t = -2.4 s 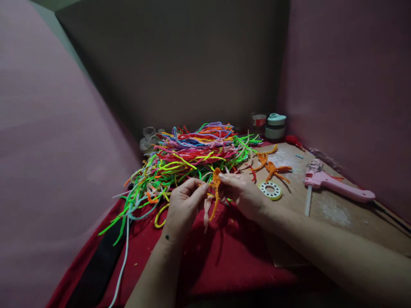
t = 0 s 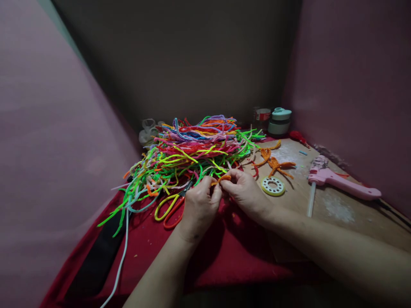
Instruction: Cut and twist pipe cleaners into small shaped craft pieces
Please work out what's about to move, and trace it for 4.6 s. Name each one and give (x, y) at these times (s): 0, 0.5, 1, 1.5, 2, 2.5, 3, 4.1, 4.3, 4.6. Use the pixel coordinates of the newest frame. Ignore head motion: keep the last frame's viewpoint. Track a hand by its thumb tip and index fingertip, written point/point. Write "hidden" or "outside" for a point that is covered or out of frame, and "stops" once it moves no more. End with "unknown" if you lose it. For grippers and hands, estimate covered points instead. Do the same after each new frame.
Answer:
right hand: (222, 184)/(223, 184) (223, 186)/(224, 185) (226, 185)/(226, 184) (225, 184)/(225, 183) (220, 180)/(221, 181) (221, 177)/(217, 182) (220, 180)/(220, 179) (217, 181)/(219, 180) (219, 182)/(220, 175) (218, 180)/(220, 175)

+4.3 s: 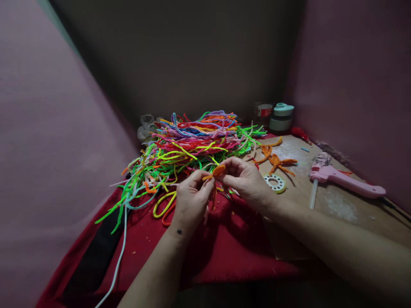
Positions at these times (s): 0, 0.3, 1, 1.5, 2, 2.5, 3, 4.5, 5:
orange pipe cleaner craft piece: (216, 174) (216, 174) (218, 175) (221, 175) (221, 174) (224, 175) (225, 176) (216, 173) (222, 172)

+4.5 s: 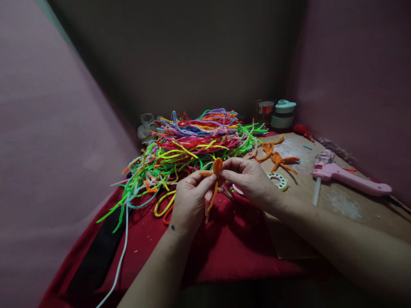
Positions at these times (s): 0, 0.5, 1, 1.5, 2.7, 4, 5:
orange pipe cleaner craft piece: (216, 172) (223, 171) (220, 174) (217, 177) (217, 183) stops
left hand: (218, 176)/(219, 175) (223, 179)/(219, 174) (218, 178)/(216, 177) (217, 178)/(219, 177) (212, 174)/(212, 176) (218, 177)/(217, 181) (221, 183)/(214, 185)
right hand: (217, 173)/(216, 173) (218, 172)/(223, 177) (219, 178)/(222, 179) (219, 186)/(219, 191) (217, 189)/(223, 195) (218, 182)/(222, 186) (219, 183)/(220, 185)

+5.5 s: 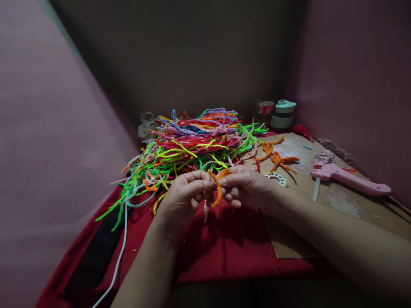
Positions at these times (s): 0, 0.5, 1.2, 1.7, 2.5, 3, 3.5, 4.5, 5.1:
orange pipe cleaner craft piece: (218, 182) (219, 181) (223, 177) (225, 176) (235, 174) (236, 180) (236, 182) (233, 177) (220, 177)
scissors with yellow and red handles: (160, 202) (160, 202) (176, 197) (175, 203) (194, 189) (199, 189) (200, 190) (205, 189) (176, 197)
left hand: (213, 184)/(212, 187) (215, 178)/(214, 183) (173, 202)/(172, 201) (164, 219)/(167, 213) (184, 202)/(192, 180) (185, 198)/(192, 178) (186, 200)/(193, 178) (193, 201)/(200, 182) (176, 197)/(174, 199)
right hand: (221, 184)/(221, 186) (221, 184)/(221, 186) (221, 180)/(222, 181) (224, 177)/(223, 179) (236, 177)/(232, 179) (235, 182)/(230, 186) (234, 184)/(232, 190) (231, 181)/(229, 184) (216, 175)/(219, 178)

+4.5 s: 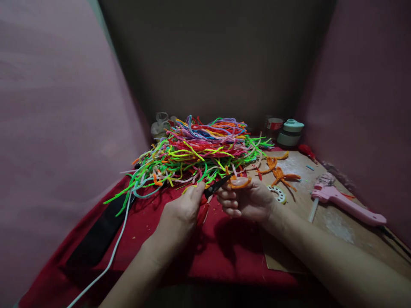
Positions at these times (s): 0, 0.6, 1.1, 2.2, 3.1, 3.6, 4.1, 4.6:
orange pipe cleaner craft piece: (236, 184) (225, 182) (219, 180) (220, 186) (214, 184) (224, 184) (227, 179) (220, 184)
scissors with yellow and red handles: (209, 191) (180, 195) (172, 199) stops
left hand: (196, 201)/(205, 184) (179, 195)/(176, 196) (225, 189)/(220, 185) (216, 189)/(218, 196) (204, 178)/(207, 181) (214, 192)/(214, 200) (213, 192)/(214, 197) (217, 186)/(221, 184)
right hand: (234, 187)/(232, 190) (221, 180)/(223, 183) (221, 180)/(219, 184) (221, 187)/(218, 190) (220, 183)/(220, 184) (222, 186)/(221, 190) (222, 182)/(224, 184) (215, 188)/(216, 196)

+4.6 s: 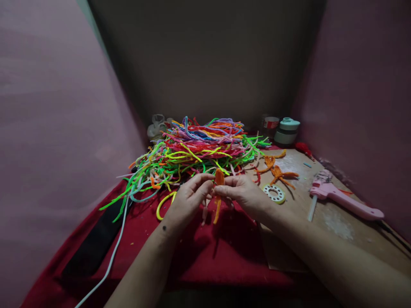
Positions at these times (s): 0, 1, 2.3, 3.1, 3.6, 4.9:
orange pipe cleaner craft piece: (219, 185) (210, 175) (276, 167) stops
left hand: (216, 187)/(219, 185) (217, 176)/(216, 180) (220, 164)/(222, 169) (204, 163)/(206, 161) (205, 166)/(209, 167) (209, 166)/(212, 169)
right hand: (214, 189)/(216, 198) (215, 195)/(220, 203) (203, 239)/(205, 237) (205, 249)/(203, 244) (205, 251)/(202, 247) (206, 261)/(204, 255)

